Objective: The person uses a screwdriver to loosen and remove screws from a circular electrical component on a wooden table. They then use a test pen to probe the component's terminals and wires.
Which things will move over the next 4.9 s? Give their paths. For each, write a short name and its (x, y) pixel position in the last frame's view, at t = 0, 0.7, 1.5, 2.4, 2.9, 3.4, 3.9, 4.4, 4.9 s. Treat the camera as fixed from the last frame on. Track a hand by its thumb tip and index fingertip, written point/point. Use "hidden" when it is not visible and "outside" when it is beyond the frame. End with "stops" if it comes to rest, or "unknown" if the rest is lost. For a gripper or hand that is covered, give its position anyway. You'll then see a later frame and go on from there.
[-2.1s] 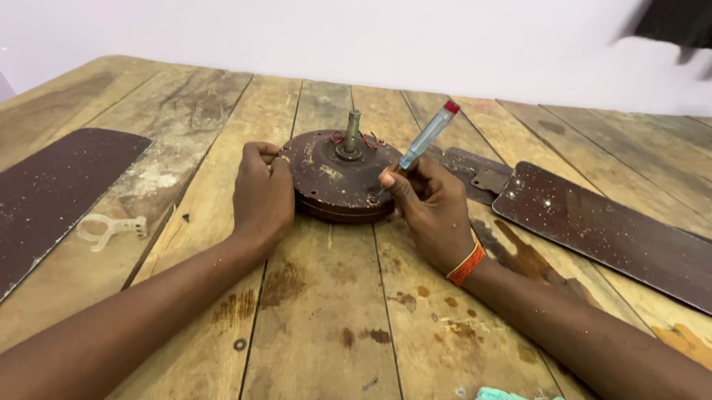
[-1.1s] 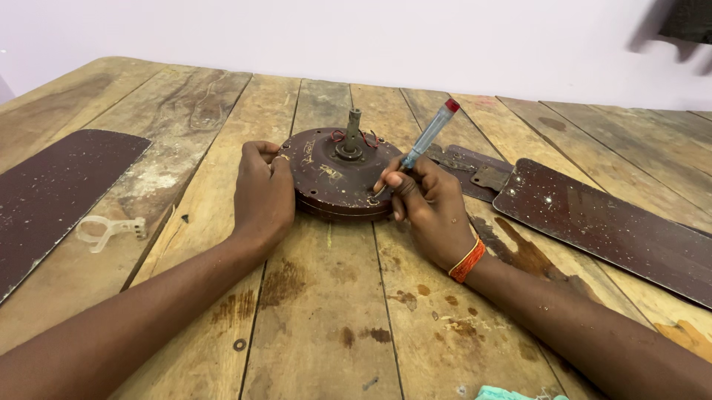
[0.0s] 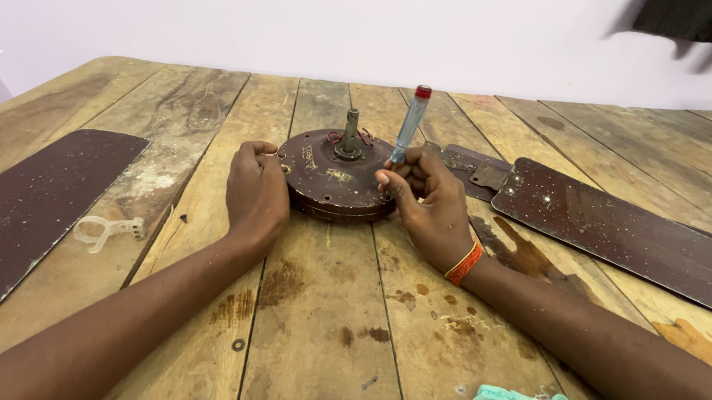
blue test-pen screwdriver with red cap: (406, 133) (480, 136) (428, 143) (446, 149) (408, 160) (413, 154) (436, 135) (425, 137) (413, 148)
left hand: (268, 154)/(271, 151) (274, 160)/(272, 153) (274, 157)/(275, 143) (274, 158)/(276, 152) (278, 154)/(275, 140) (285, 158)/(277, 147) stops
right hand: (382, 177)/(391, 171) (444, 146)/(441, 143) (395, 168)/(392, 161) (406, 162)/(405, 156) (375, 187)/(380, 178) (377, 186)/(378, 183) (413, 155)/(405, 161) (397, 159)/(397, 169) (394, 161)/(380, 162)

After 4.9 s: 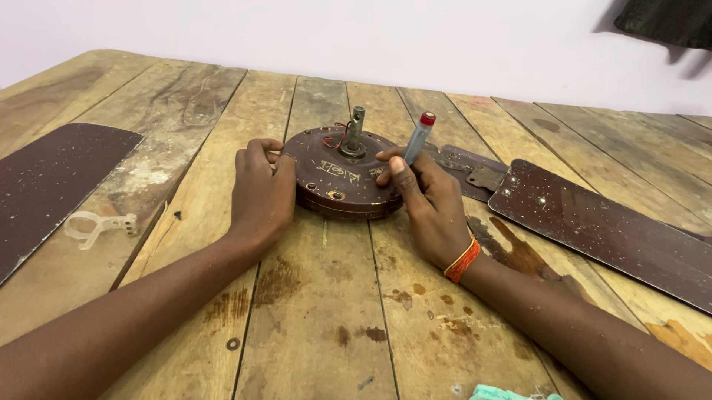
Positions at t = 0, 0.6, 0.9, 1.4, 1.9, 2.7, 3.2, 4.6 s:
blue test-pen screwdriver with red cap: (414, 148) (409, 146) (410, 144) (416, 141) (408, 140) (399, 141) stops
right hand: (395, 161)/(381, 161) (386, 168)/(383, 150) (386, 166)/(382, 152) (392, 157)/(385, 147) (388, 167)/(395, 130) (389, 161)/(385, 154) (382, 169)/(401, 165) (388, 164)/(391, 167)

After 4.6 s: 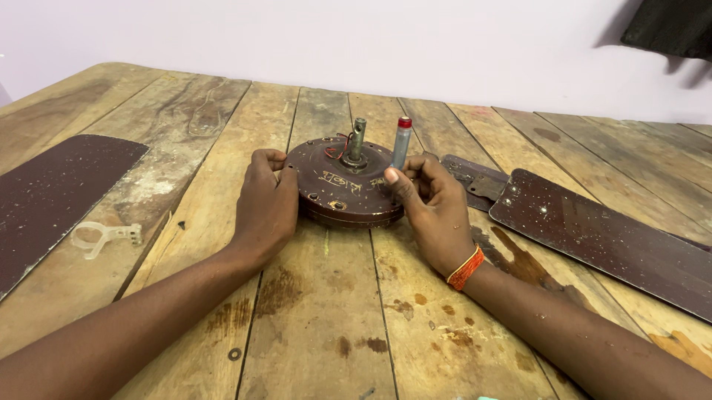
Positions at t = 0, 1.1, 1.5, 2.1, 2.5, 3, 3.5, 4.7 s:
blue test-pen screwdriver with red cap: (399, 152) (420, 158) (422, 158) (425, 159) (440, 155) (425, 168) (438, 162) (428, 157)
right hand: (390, 175)/(393, 178) (407, 166)/(403, 191) (410, 164)/(398, 190) (413, 163)/(398, 187) (429, 156)/(411, 178) (402, 178)/(388, 175) (423, 160)/(402, 171) (417, 160)/(398, 175)

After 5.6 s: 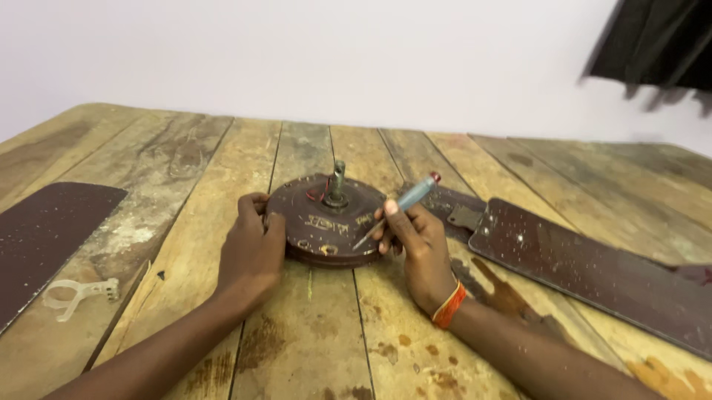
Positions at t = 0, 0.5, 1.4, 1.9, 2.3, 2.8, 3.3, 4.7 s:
blue test-pen screwdriver with red cap: (405, 203) (405, 203) (406, 199) (394, 202) stops
left hand: (275, 210)/(261, 198) (274, 211)/(262, 199) (316, 239)/(326, 210) (331, 258)/(344, 227) (336, 264)/(354, 237) (336, 264)/(353, 237) (337, 264)/(353, 234) (339, 266)/(353, 242)
right hand: (392, 206)/(378, 222) (394, 207)/(377, 219) (390, 207)/(373, 201) (370, 217)/(366, 204) (367, 218)/(371, 189) (365, 221)/(373, 185) (365, 222)/(374, 182) (362, 225)/(371, 205)

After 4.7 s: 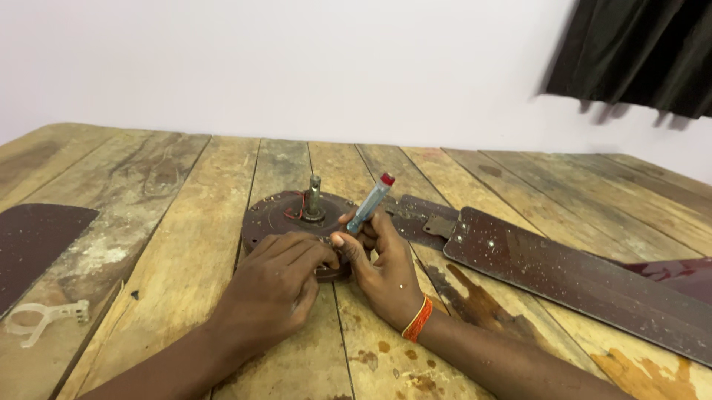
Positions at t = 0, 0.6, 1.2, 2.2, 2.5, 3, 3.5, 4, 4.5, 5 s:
blue test-pen screwdriver with red cap: (366, 210) (364, 210) (427, 197) (367, 208) (363, 207) (360, 206) (360, 206) (363, 210) (339, 206) (334, 203)
left hand: (314, 280)/(327, 256) (312, 280)/(328, 249) (314, 282)/(332, 253) (311, 273)/(315, 254) (311, 273)/(317, 255) (307, 268)/(312, 252) (292, 262)/(299, 246) (304, 273)/(319, 249) (316, 273)/(344, 225) (314, 274)/(340, 226)
right hand: (336, 238)/(344, 219) (333, 243)/(337, 209) (402, 204)/(395, 199) (337, 241)/(338, 218) (334, 242)/(338, 218) (334, 244)/(336, 215) (335, 243)/(337, 214) (334, 242)/(343, 223) (332, 251)/(330, 232) (331, 251)/(334, 239)

